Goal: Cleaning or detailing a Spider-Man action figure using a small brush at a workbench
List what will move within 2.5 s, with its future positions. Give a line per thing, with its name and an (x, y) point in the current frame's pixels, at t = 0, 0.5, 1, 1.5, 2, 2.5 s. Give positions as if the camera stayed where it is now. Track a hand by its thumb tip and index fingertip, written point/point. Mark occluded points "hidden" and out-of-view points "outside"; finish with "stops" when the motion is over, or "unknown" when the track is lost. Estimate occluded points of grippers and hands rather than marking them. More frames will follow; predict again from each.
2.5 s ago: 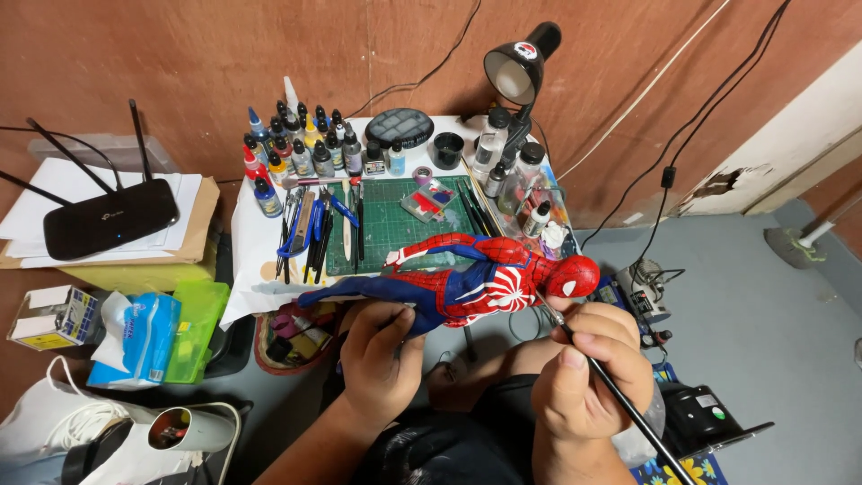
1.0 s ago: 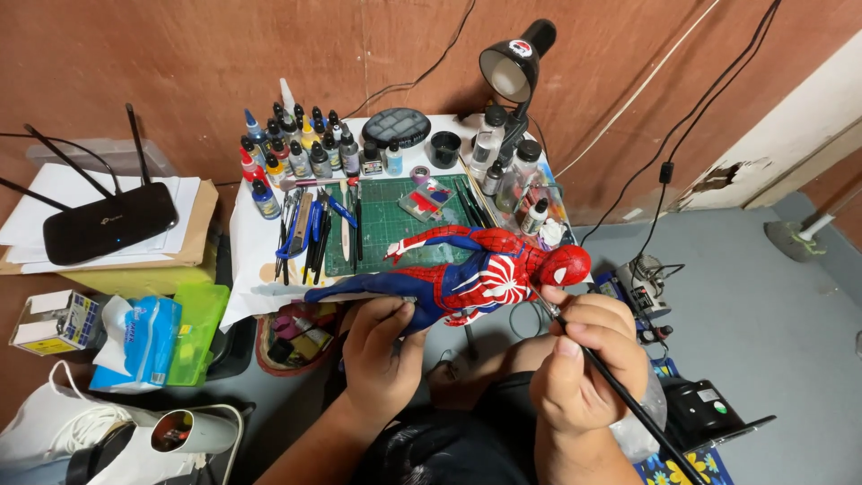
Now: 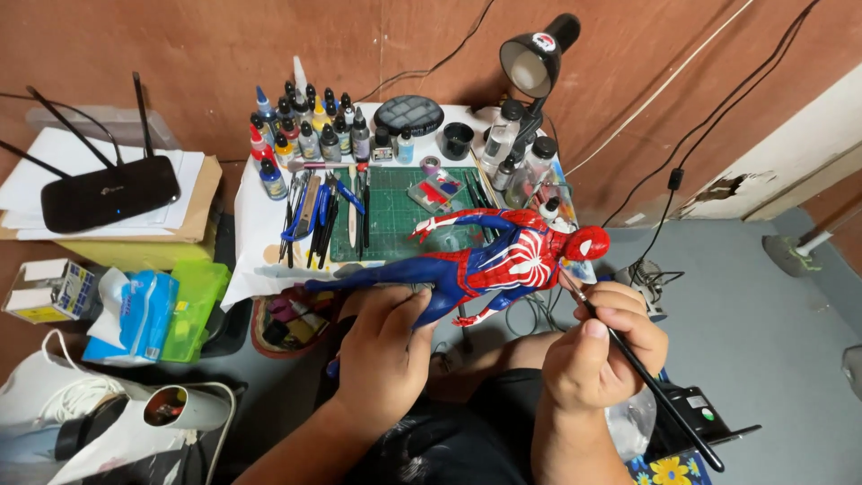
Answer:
Spider-Man action figure: (477, 271) (471, 266) (466, 262) (467, 265) (468, 272) (401, 241)
black-handled paintbrush: (637, 364) (625, 353) (629, 338) (633, 347) (653, 357) (654, 348)
left hand: (434, 318)/(425, 297) (425, 318)/(420, 289) (424, 315)/(419, 283) (430, 314)/(424, 284) (438, 319)/(436, 292) (400, 294)/(377, 269)
right hand: (596, 322)/(602, 318) (587, 313)/(593, 309) (589, 301)/(590, 299) (587, 306)/(590, 303) (604, 319)/(610, 314) (626, 321)/(633, 328)

